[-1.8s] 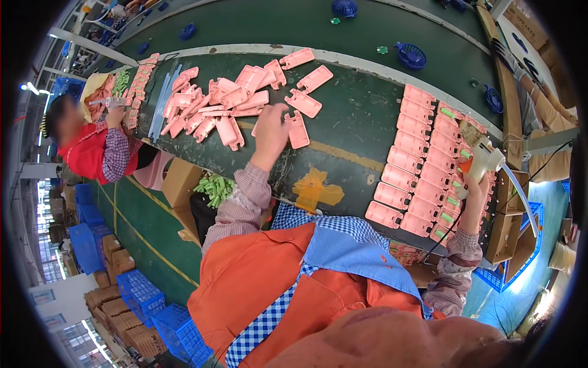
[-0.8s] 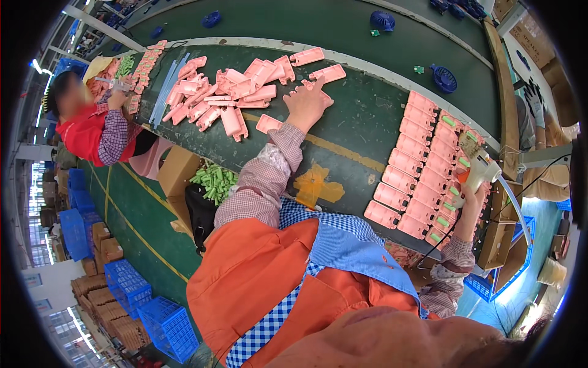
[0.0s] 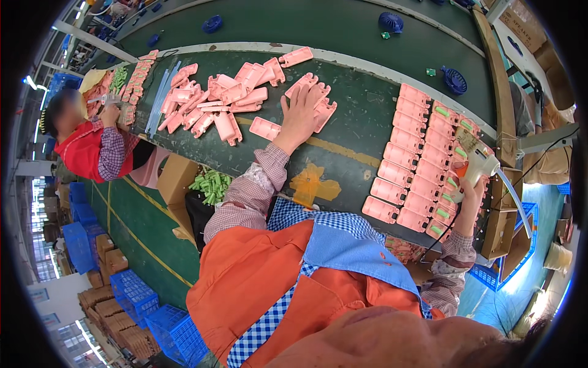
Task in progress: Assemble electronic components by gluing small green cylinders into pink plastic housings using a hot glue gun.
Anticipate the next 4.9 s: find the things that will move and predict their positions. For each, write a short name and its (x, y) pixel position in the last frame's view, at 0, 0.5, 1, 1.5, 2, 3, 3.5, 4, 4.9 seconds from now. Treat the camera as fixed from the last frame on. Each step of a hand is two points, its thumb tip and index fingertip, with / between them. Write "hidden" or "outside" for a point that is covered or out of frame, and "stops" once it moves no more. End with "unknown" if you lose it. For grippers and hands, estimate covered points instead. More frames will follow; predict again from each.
pink plastic housing: (322, 114) (339, 130) stops
pink plastic housing: (314, 98) (342, 110) (341, 116) stops
pink plastic housing: (301, 86) (337, 92) (343, 100) stops
pink plastic housing: (296, 57) (296, 57) (299, 55) (307, 63) (308, 67) (299, 55) (295, 48) (272, 37) (351, 77)
pink plastic housing: (274, 72) (274, 72) (274, 72) (274, 72) (274, 72) (285, 67) (291, 62) (282, 45) (356, 94)
left hand: (324, 117)/(319, 91) (336, 124)/(344, 103) (301, 60)/(305, 52) (295, 65)/(293, 63) (289, 67)/(296, 62) (289, 59)/(294, 52) (286, 51)/(289, 48) (270, 48)/(270, 41) (286, 105)/(289, 94)

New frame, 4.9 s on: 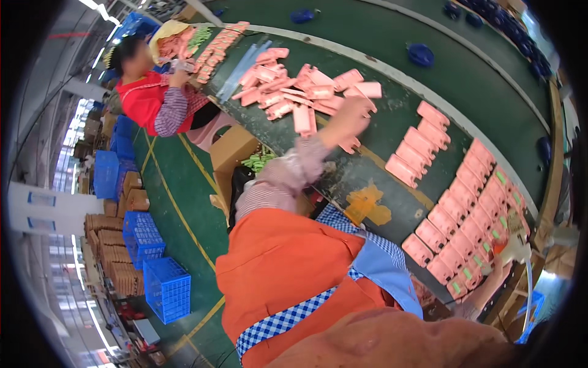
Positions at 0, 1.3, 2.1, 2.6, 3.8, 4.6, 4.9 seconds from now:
pink plastic housing: (413, 157) (413, 157) (413, 157) (413, 157) (432, 168) stops
pink plastic housing: (421, 144) (421, 144) (421, 144) (421, 144) (445, 159) stops
pink plastic housing: (433, 116) (433, 116) (433, 116) (433, 116) (458, 131) stops
pink plastic housing: (434, 134) (434, 134) (434, 134) (434, 134) (452, 145) stops
pink plastic housing: (347, 143) (347, 143) (347, 143) (396, 186) stops
pink plastic housing: (362, 101) (363, 104) (373, 212) (388, 202) stops
left hand: (367, 119)/(373, 111) (357, 100)/(366, 90) (361, 215)/(378, 201) (379, 213)/(404, 189) (454, 152)/(462, 131) (402, 180)/(411, 159) (398, 173)/(405, 168)

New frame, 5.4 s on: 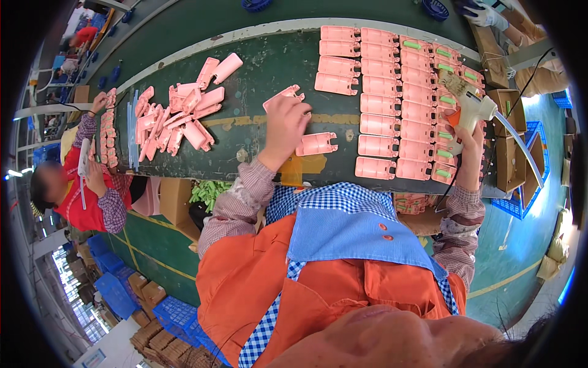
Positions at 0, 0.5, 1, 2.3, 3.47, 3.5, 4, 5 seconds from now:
white hot glue gun: (472, 108) (473, 111) (479, 111) (483, 113) stops
pink plastic housing: (283, 98) (283, 103) (283, 103) (283, 103) (284, 102) (285, 102) (318, 112) (339, 100)
pink plastic housing: (296, 118) (285, 122) (290, 121) (290, 121) (291, 120) (292, 120) (319, 131) (338, 119)
pink plastic housing: (316, 144) (316, 144) (316, 144) (316, 144) (316, 144) (316, 144) (323, 151) (338, 139)
left hand: (307, 117)/(307, 107) (327, 132)/(325, 118) (336, 127)/(332, 119) (135, 186)/(135, 185) (285, 130)/(277, 108) (292, 128)/(285, 105) (327, 160)/(332, 129) (278, 80)/(270, 57)
right hand: (460, 127)/(460, 113) (457, 132)/(459, 120) (468, 127)/(470, 114) (470, 128)/(467, 115) stops

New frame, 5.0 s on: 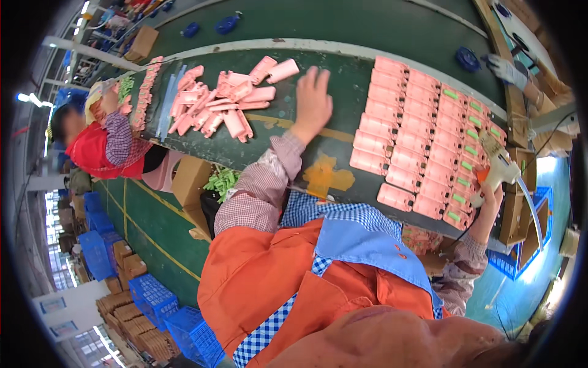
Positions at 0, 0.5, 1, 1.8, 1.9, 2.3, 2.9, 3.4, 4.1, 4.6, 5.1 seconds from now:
pink plastic housing: (283, 71) (283, 66) (343, 182) (361, 181) stops
bunch of green cylinders: hidden hidden hidden hidden hidden hidden hidden (248, 183) (245, 186) (240, 186) (206, 184)
left hand: (327, 97)/(326, 74) (299, 70)/(300, 51) (334, 191)/(328, 188) (262, 171)/(253, 163) (234, 179)/(223, 173) (260, 192)/(243, 170) (260, 190)/(245, 169) (261, 183)/(247, 170) (262, 177)/(250, 171) (242, 180)/(237, 181) (199, 183)/(201, 180)
right hand: (485, 182)/(487, 170) (486, 186)/(487, 174) (486, 182)/(487, 168) (493, 187)/(495, 178) (495, 186)/(498, 176) (495, 186)/(500, 178) (494, 180)/(496, 174) (494, 181)/(496, 173) (491, 182)/(494, 171) (487, 180)/(489, 165) (485, 181)/(487, 164)

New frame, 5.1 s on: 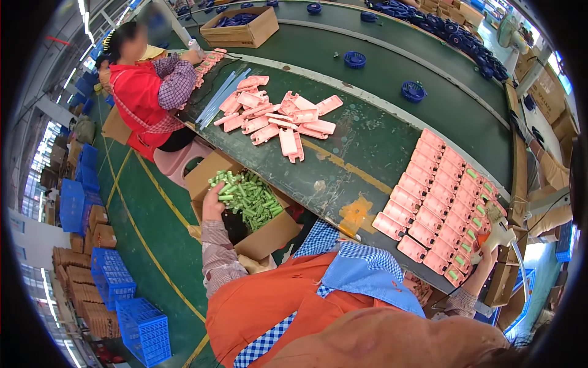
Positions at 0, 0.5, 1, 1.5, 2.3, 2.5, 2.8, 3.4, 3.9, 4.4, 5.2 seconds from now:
white hot glue gun: (498, 234) (498, 230) (497, 237) (494, 232) (493, 239) (493, 237) (488, 228) (485, 204) (487, 208) (489, 213) (489, 215)
bunch of green cylinders: (228, 187) (218, 132) (347, 114) (355, 115) stops
green cylinder with wire: hidden hidden hidden (394, 148) (390, 128) (389, 123) (406, 142) (450, 157) (466, 177) (466, 185) (469, 182)
left hand: (221, 182)/(224, 181) (212, 124)/(217, 121) (346, 99)/(349, 99) (340, 91)/(339, 86) (392, 143)/(395, 138) (388, 130)/(390, 130) (399, 130)/(400, 131) (445, 156)/(444, 156) (463, 177)/(459, 172) (462, 182)/(462, 180) (410, 135)/(411, 131)
right hand: (485, 244)/(488, 231) (485, 243)/(488, 231) (483, 249)/(486, 238) (481, 244)/(484, 233) (479, 250)/(482, 239) (479, 249)/(482, 239) (474, 240)/(477, 230) (474, 220)/(474, 214) (474, 223)/(475, 217) stops

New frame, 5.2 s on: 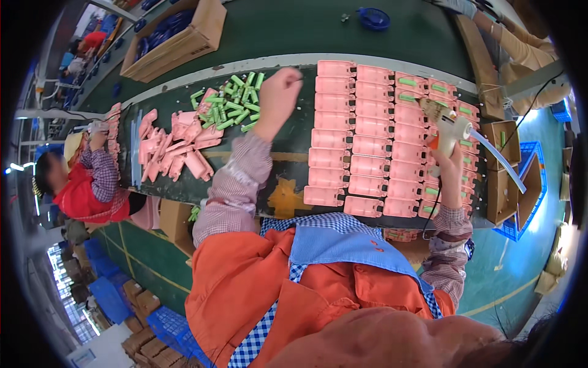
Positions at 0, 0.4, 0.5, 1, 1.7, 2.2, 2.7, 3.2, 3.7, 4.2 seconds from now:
white hot glue gun: (450, 129) (453, 131) (454, 134) (437, 139) (448, 150) (447, 144) (447, 148) (454, 149) (447, 160) (436, 161)
green cylinder with wire: (248, 127) (272, 110) (273, 106) (340, 104) (408, 113) stops
green cylinder with wire: hidden hidden hidden (249, 127) (249, 127) (249, 127) (249, 127) (250, 129) (269, 127) (362, 134)
left hand: (300, 84)/(299, 78) (274, 111)/(271, 108) (272, 109)/(268, 105) (330, 109)/(334, 105) (404, 113)/(402, 106) (403, 114)/(403, 111) (358, 110)/(356, 105) (248, 128)/(251, 122) (270, 125)/(263, 128) (358, 131)/(350, 132)
right hand: (435, 150)/(437, 137) (438, 153)/(438, 142) (438, 156)/(440, 144) (425, 167)/(426, 155) (431, 175)/(435, 163) (433, 170)/(435, 158) (432, 171)/(434, 158) (438, 173)/(441, 161) (431, 185)/(435, 169) (424, 190)/(426, 177)

